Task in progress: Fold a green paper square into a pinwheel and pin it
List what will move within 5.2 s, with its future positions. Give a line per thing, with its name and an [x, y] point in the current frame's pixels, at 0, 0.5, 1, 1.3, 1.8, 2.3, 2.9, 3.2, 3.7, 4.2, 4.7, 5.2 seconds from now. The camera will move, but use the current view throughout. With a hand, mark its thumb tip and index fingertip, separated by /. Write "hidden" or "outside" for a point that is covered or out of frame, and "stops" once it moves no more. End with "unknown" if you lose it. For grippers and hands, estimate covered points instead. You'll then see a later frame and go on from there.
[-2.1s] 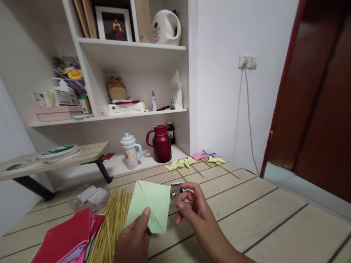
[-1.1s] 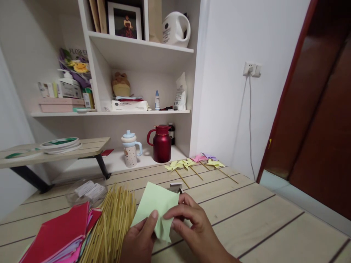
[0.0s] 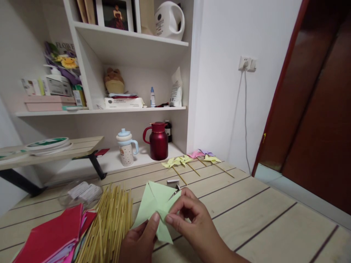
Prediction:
green paper pinwheel sheet: [157, 210] [158, 211] [157, 211] [157, 211] [170, 221] [169, 222] [177, 201] [167, 202] [154, 205] [157, 207] [158, 208] [148, 208]
left hand: [159, 214]/[157, 238] [159, 213]/[163, 226] [161, 212]/[165, 222] [160, 212]/[162, 216] [166, 224]/[168, 226] [169, 226]/[167, 226] [149, 207]/[140, 197] [160, 212]/[158, 200] unknown
right hand: [166, 217]/[173, 222] [167, 216]/[175, 222] [167, 219]/[174, 223] [187, 193]/[182, 183] [170, 228]/[169, 204] [171, 225]/[172, 216] [177, 202]/[172, 196] [170, 204]/[164, 197] [155, 208]/[152, 199] [159, 210]/[155, 200] [160, 210]/[156, 201] [163, 202]/[158, 203]

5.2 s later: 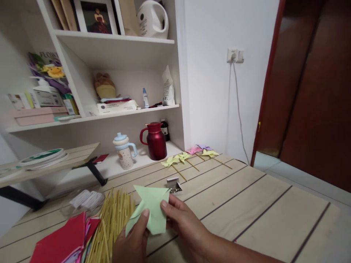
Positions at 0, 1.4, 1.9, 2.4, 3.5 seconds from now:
left hand: [145, 229]/[149, 212] [151, 226]/[146, 214] [153, 222]/[147, 213] [151, 227]/[147, 214] [147, 230]/[153, 215]
right hand: [162, 201]/[158, 203] [165, 215]/[156, 211] [166, 214]/[156, 215] [163, 211]/[159, 215] [164, 209]/[164, 214]

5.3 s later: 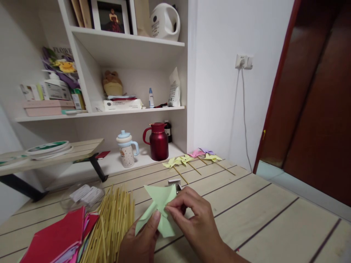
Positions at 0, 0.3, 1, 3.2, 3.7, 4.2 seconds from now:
green paper pinwheel sheet: [159, 210] [158, 210] [157, 212] [167, 211] [166, 211] [155, 212]
right hand: [169, 206]/[170, 213] [169, 207]/[170, 216] [169, 206]/[168, 208] [167, 216]/[166, 208] [166, 217]/[165, 208] [174, 193]/[168, 205]

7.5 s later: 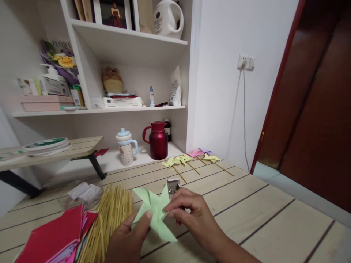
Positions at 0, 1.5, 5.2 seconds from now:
left hand: [154, 213]/[157, 219] [155, 212]/[155, 211] unknown
right hand: [168, 212]/[163, 214] [167, 211]/[169, 217] [165, 214]/[171, 221]

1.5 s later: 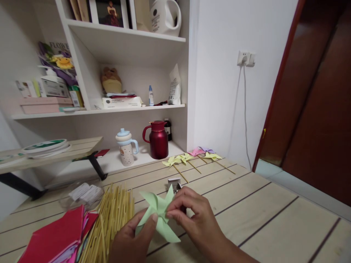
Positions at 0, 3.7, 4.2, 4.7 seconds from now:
right hand: [168, 211]/[169, 217] [165, 214]/[171, 221] [180, 192]/[180, 171] [164, 232]/[165, 209]

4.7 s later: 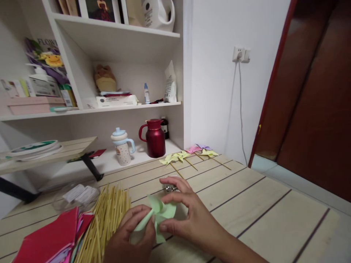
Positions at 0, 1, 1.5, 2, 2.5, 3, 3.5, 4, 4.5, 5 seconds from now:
green paper pinwheel sheet: [157, 217] [163, 205] [160, 210] [159, 211] [158, 211] [157, 213] [155, 211] [154, 211] [156, 212] [159, 211]
left hand: [153, 220]/[153, 215] [135, 203]/[126, 194] unknown
right hand: [159, 231]/[159, 208] [166, 206]/[171, 206] [164, 212]/[170, 213] [161, 214]/[170, 217] [161, 215]/[171, 218] [160, 217]/[171, 216] [163, 206]/[165, 209] [162, 208]/[161, 204] [158, 218]/[163, 211] [162, 215]/[168, 218]

